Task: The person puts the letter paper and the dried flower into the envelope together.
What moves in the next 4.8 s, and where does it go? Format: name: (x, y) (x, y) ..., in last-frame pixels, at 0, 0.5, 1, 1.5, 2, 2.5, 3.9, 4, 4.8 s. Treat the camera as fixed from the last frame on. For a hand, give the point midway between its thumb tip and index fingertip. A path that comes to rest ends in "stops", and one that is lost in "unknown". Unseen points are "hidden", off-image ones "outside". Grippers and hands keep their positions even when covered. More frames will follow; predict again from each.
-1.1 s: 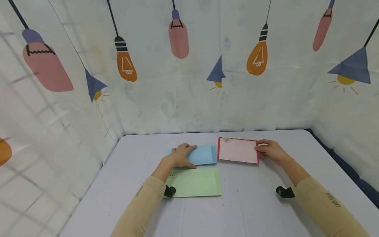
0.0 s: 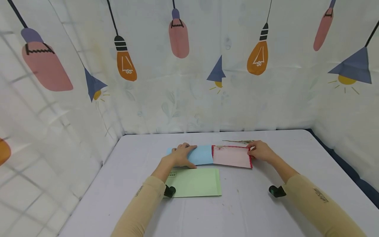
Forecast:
pink letter paper with red border: (232, 157) (231, 156) (232, 155) (228, 154) (226, 154) (224, 154) (221, 154) stops
right hand: (243, 152) (242, 150) (242, 149) (239, 147) (234, 148) (230, 148) (223, 151) (222, 151) (217, 151)

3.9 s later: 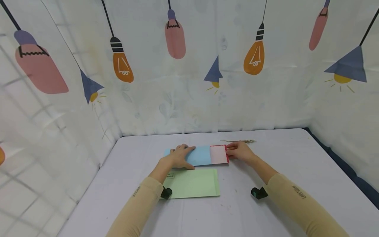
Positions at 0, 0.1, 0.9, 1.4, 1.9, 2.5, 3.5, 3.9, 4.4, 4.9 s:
pink letter paper with red border: (219, 155) (218, 155) (216, 155) (214, 155) (213, 155) (211, 155) hidden hidden hidden hidden
right hand: (221, 151) (220, 151) (215, 152) (212, 152) (209, 153) (206, 155) (205, 155) (214, 154) (229, 148) (243, 143)

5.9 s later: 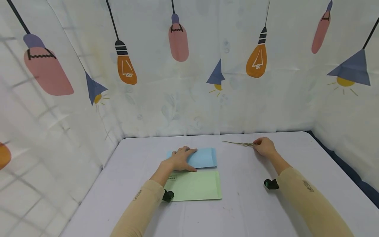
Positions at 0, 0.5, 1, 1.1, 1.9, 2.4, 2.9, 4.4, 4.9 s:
dried flower sprig: (242, 144) (241, 145) (237, 148) (236, 149) (230, 153) (225, 156) (222, 158) (218, 159) (217, 159)
right hand: (249, 145) (250, 146) (246, 149) (245, 150) (238, 153) (230, 155) (224, 158) (216, 160) (213, 160)

